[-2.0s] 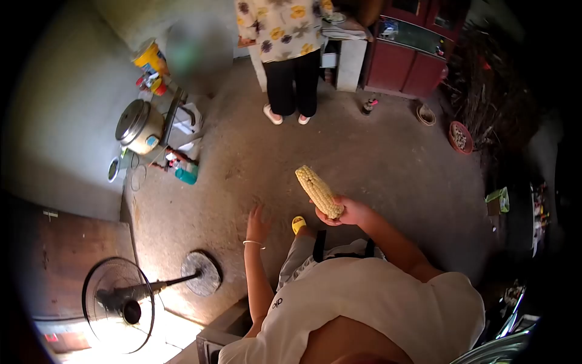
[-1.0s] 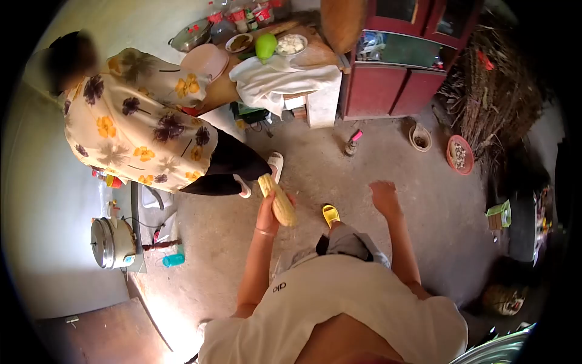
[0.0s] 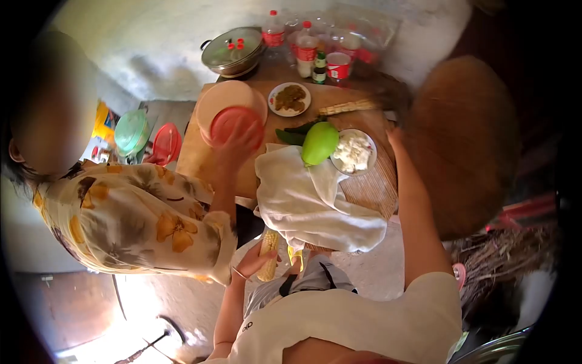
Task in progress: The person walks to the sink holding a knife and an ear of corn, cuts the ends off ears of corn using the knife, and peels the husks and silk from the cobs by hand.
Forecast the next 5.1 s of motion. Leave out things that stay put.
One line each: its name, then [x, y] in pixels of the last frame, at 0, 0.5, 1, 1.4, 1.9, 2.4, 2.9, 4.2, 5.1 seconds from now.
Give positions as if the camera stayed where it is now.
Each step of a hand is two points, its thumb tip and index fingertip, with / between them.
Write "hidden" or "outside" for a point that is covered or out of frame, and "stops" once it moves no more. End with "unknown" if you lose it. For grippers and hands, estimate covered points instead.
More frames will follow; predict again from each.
husked yellow ear of corn: [268, 254] [292, 227] [300, 238] [275, 303] outside outside outside outside outside
steel cleaver with wooden handle: [389, 102] [393, 100] [417, 91] [410, 196] outside outside outside outside outside
left hand: [273, 250]/[274, 244] [303, 220]/[302, 219] [306, 232]/[306, 229] [280, 301]/[275, 292] outside outside outside outside outside
right hand: [382, 128]/[391, 129] [385, 121]/[392, 121] [416, 120]/[427, 119] [355, 244]/[363, 210] outside outside outside outside outside

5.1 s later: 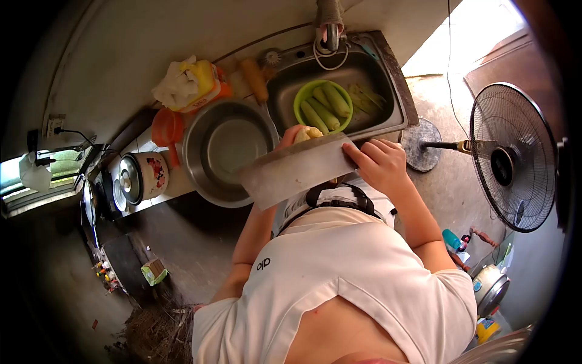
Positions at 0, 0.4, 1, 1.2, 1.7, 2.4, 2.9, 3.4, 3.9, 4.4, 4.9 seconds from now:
husked yellow ear of corn: [307, 135] [305, 137] [317, 138] [320, 136] [338, 133] [385, 111] [391, 102] [392, 98] [384, 104] [383, 112] [388, 109]
steel cleaver with wooden handle: [302, 168] [299, 164] [312, 168] [314, 162] [331, 159] [372, 124] [381, 112] [382, 105] [403, 96] [415, 102] [375, 117]
left hand: [314, 153]/[306, 129] [314, 153]/[306, 132] [322, 153]/[319, 136] [327, 151]/[321, 133] [341, 145]/[343, 131] [391, 132]/[394, 111] [393, 126]/[397, 105] [397, 122]/[397, 105] [393, 115]/[383, 90] [393, 126]/[384, 102] [391, 134]/[390, 106]
right hand: [359, 162]/[348, 146] [354, 157]/[342, 143] [364, 159]/[354, 144] [364, 160]/[355, 142] [380, 157]/[374, 139] [408, 146]/[411, 129] [413, 134]/[416, 120] [412, 131]/[416, 116] [409, 114]/[414, 109] [416, 114]/[421, 109] [410, 140]/[415, 125]

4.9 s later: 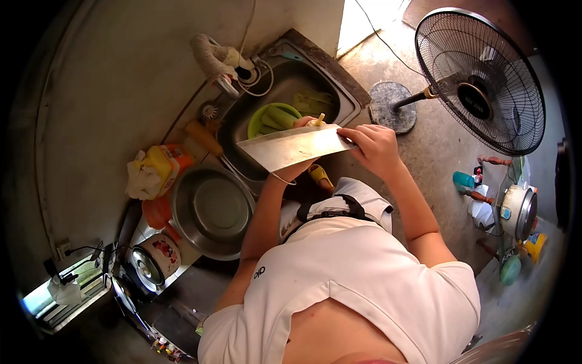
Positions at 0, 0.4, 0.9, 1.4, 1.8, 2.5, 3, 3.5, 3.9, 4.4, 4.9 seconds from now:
husked yellow ear of corn: [315, 124] [313, 131] [313, 141] [308, 131] [308, 129] [309, 133] stops
steel cleaver with wooden handle: [298, 147] [300, 163] [302, 177] [292, 164] [298, 143] [304, 163] [301, 165] [299, 168] [297, 162] [299, 160] [302, 160]
left hand: [329, 148]/[316, 119] [320, 148]/[313, 125] [318, 154]/[317, 135] [325, 146]/[310, 130] [325, 146]/[305, 127] [319, 150]/[309, 131] [322, 150]/[308, 130] [322, 157]/[310, 134] stops
right hand: [347, 147]/[343, 132] [351, 155]/[344, 136] [350, 162]/[341, 144] [340, 156]/[335, 138] [340, 149]/[336, 137] [357, 162]/[352, 143] [355, 164]/[351, 148] [356, 160]/[349, 146] [353, 160]/[343, 140] [353, 154]/[345, 137] [354, 154]/[344, 137]

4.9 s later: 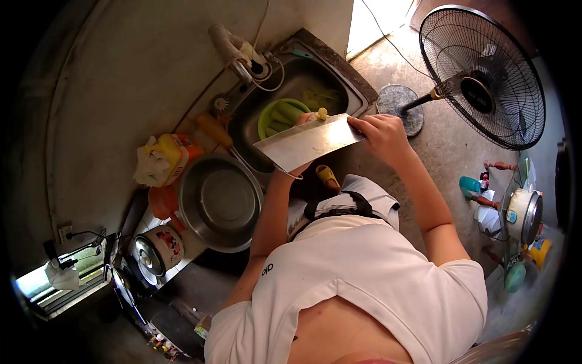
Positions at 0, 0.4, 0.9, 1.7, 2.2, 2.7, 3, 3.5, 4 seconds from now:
husked yellow ear of corn: [318, 116] [325, 131] [291, 139] [227, 199] [221, 191] [224, 195] stops
steel cleaver with wooden handle: [311, 141] [307, 111] [364, 75] [326, 108] [352, 90] [348, 83] [346, 83] [314, 89] [265, 117]
left hand: [334, 139]/[323, 117] [335, 131]/[318, 113] [313, 149]/[289, 119] [209, 198]/[213, 195] [223, 199]/[225, 199] [218, 207]/[221, 210] [216, 202]/[216, 204] [201, 200]/[197, 198] [201, 204]/[204, 204]
right hand: [362, 137]/[352, 119] [350, 127]/[348, 115] [359, 109]/[364, 122] [345, 131]/[343, 129] [363, 121]/[368, 98] [351, 113]/[353, 91] [348, 114]/[350, 91] [332, 116]/[325, 95] [290, 130]/[277, 115]

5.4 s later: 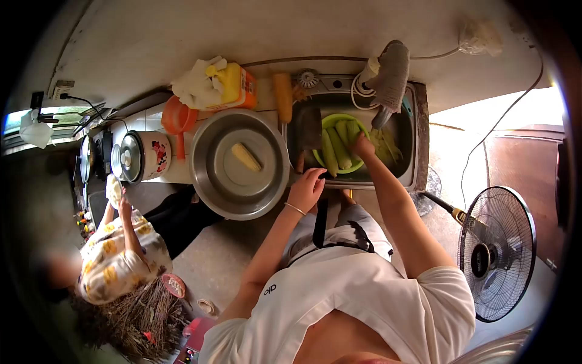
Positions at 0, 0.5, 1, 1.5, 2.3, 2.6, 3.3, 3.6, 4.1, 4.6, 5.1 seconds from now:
ear of corn in green husk: [354, 136] [359, 157] [355, 157] [346, 157] [353, 158] [355, 158] [363, 162] [361, 160] [315, 147] [352, 162] [374, 173]
left hand: [324, 182]/[324, 172] [360, 156]/[355, 143] [360, 157]/[344, 142] [356, 155]/[331, 142] [347, 147]/[348, 140] [351, 150]/[352, 137] [372, 165]/[358, 141] [357, 149]/[353, 137] [296, 139]/[311, 130] [352, 159]/[349, 146] [374, 169]/[374, 154]
right hand: [347, 144]/[362, 133] [361, 168]/[360, 152] [364, 174]/[365, 163] [360, 168]/[358, 162] [390, 150]/[385, 146] [388, 147]/[388, 136] [378, 148]/[380, 146] [387, 149]/[386, 150] [400, 154]/[395, 159] [393, 149]/[394, 143] [393, 156]/[395, 163]

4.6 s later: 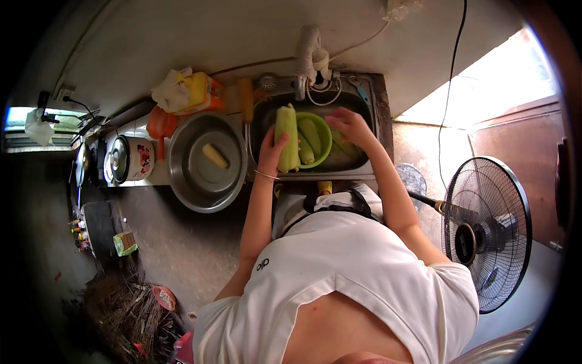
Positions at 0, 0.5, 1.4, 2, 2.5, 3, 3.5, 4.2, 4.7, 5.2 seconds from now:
ear of corn in green husk: [287, 138] [308, 144] [297, 136] [281, 128] [292, 133] [266, 128] [304, 146] [298, 142] [292, 151] [276, 148]
left hand: [284, 134]/[286, 126] [305, 139]/[309, 129] [282, 126]/[299, 122] [266, 122]/[277, 117] [278, 120]/[297, 122] [253, 121]/[266, 115] [304, 141]/[303, 131] [289, 134]/[302, 129] [293, 146]/[292, 136] [267, 142]/[279, 136]
right hand: [327, 122]/[332, 120] [321, 125]/[327, 133] [325, 124]/[323, 129] [315, 146]/[321, 143] [307, 155]/[308, 164] [335, 134]/[336, 129] [306, 124]/[317, 125] [315, 123]/[311, 119] [295, 131]/[301, 133] [304, 141]/[304, 138]

